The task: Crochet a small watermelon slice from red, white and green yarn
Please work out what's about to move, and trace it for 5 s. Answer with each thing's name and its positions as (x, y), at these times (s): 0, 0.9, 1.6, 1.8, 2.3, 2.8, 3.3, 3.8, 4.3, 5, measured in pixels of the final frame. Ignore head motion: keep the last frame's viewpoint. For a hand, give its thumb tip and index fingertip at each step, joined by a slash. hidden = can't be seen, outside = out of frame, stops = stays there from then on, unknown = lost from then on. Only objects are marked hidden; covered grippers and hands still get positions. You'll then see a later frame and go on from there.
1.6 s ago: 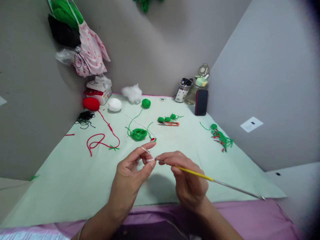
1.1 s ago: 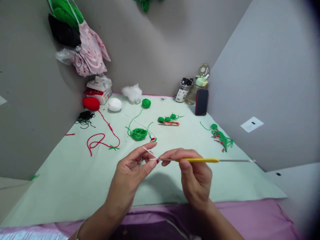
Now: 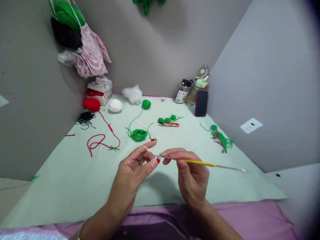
yellow-handled crochet hook: (199, 163) (197, 199) (194, 192) (197, 156) (191, 158) (202, 176) (190, 152) (195, 153) (201, 192) (195, 156)
right hand: (179, 159)/(170, 160) (166, 172)/(156, 170) (168, 171)/(158, 165) (180, 155)/(171, 158) (173, 158)/(166, 158) (174, 164)/(165, 160) (179, 152)/(170, 155) (181, 152)/(172, 154) (167, 171)/(161, 164) (177, 155)/(170, 157)

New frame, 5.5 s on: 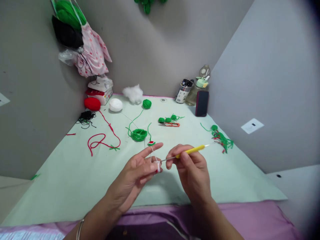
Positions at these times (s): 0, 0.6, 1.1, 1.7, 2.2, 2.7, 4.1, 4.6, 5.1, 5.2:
yellow-handled crochet hook: (189, 151) (186, 161) (183, 132) (198, 148) (202, 154) (202, 154) (198, 154) (194, 152) (186, 145) (183, 145)
red and white crochet piece: (158, 167) (162, 164) (170, 141) (197, 171) (202, 180) (201, 181) (197, 179) (194, 176) (178, 168) (174, 166)
loose coil of green yarn: (139, 135) (139, 135) (139, 135) (139, 135) (135, 126) (127, 112) (117, 117) (107, 116) (110, 119) (110, 119)
left hand: (162, 160)/(161, 143) (164, 159)/(159, 142) (169, 139)/(165, 131) unknown
right hand: (182, 151)/(174, 155) (167, 161)/(161, 163) (172, 131)/(170, 132) (196, 161)/(192, 160) (201, 173)/(195, 172) (202, 173)/(194, 172) (197, 172)/(190, 171) (193, 167)/(187, 166) (175, 154)/(165, 148) (170, 152)/(161, 146)

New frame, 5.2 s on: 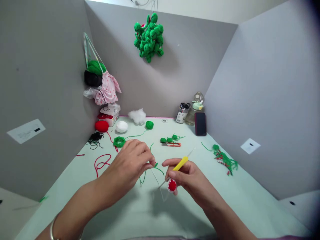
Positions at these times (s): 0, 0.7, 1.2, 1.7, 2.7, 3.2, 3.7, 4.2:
yellow-handled crochet hook: (179, 166) (170, 173) (170, 176) (172, 175) (187, 184) (183, 224) (198, 185) (196, 195)
red and white crochet piece: (172, 185) (168, 194) (171, 198) (169, 198) (164, 192) (164, 192) (158, 186) (157, 185)
left hand: (147, 160)/(152, 168) (146, 167)/(150, 173) (147, 168)/(152, 176) (160, 186)/(161, 163) (159, 172)/(158, 168) (167, 192)/(165, 167) (160, 177)/(160, 163) (160, 176)/(161, 166)
right hand: (168, 172)/(161, 167) (160, 182)/(154, 176) (162, 184)/(156, 184) (161, 185)/(164, 190) (166, 185)/(165, 185) (171, 195)/(162, 189) (181, 179)/(174, 181) (172, 183)/(165, 179)

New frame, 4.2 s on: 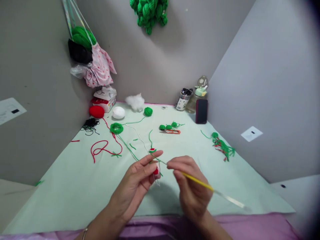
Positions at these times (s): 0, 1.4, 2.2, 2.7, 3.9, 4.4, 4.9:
yellow-handled crochet hook: (200, 183) (206, 170) (212, 200) (212, 182) (198, 176) (190, 164) (194, 162)
red and white crochet piece: (157, 171) (159, 174) (159, 173) (158, 173) (160, 171) (163, 175) (162, 176)
left hand: (160, 163)/(161, 152) (165, 170)/(165, 157) (163, 171)/(160, 156) (163, 170)/(162, 155) (163, 170)/(158, 155) (161, 169)/(158, 147) (160, 167)/(164, 151)
right hand: (173, 169)/(165, 166) (185, 169)/(175, 175) (184, 186)/(172, 181) (186, 177)/(177, 177) (174, 170)/(167, 171) (179, 164)/(172, 168) (179, 163)/(172, 167)

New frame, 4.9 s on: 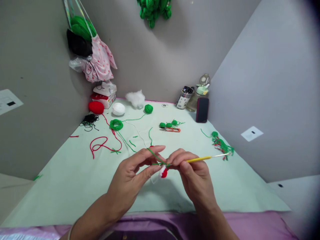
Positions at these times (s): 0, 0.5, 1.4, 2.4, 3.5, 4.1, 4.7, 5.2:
yellow-handled crochet hook: (197, 159) (200, 166) (216, 177) (206, 180) (214, 179) (210, 178) (209, 177) (210, 189)
left hand: (161, 164)/(166, 148) (160, 165)/(166, 146) (166, 173)/(163, 145) (157, 158)/(156, 147) (156, 163)/(163, 152) (157, 163)/(163, 150) (159, 164)/(163, 151) (160, 164)/(161, 152)
right hand: (181, 160)/(174, 165) (177, 166)/(167, 174) (170, 167)/(172, 171) (166, 170)/(164, 174) (169, 168)/(173, 172) (169, 171)/(174, 172) (171, 171)/(176, 172) (169, 170)/(170, 172)

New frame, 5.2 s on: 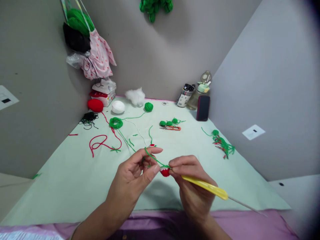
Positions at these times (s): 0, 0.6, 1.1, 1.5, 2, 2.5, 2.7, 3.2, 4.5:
yellow-handled crochet hook: (213, 189) (211, 200) (191, 200) (194, 199) (197, 164) (197, 167) (199, 170) (202, 164) (216, 189)
red and white crochet piece: (165, 171) (164, 171) (160, 167) (160, 171) (157, 166) (165, 172) (163, 170) (156, 167) (158, 171)
left hand: (160, 163)/(161, 151) (160, 164)/(160, 151) (161, 161)/(155, 141) (163, 164)/(163, 147) (159, 160)/(156, 142) (166, 168)/(164, 149) (165, 164)/(163, 149) (160, 159)/(161, 147) (163, 165)/(163, 150)
right hand: (169, 170)/(171, 171) (170, 169)/(170, 170) (167, 178)/(164, 166) (167, 176)/(160, 173) (182, 162)/(174, 163) (177, 163)/(169, 165) (175, 164)/(168, 164) (183, 160)/(176, 162) (180, 175)/(170, 172)

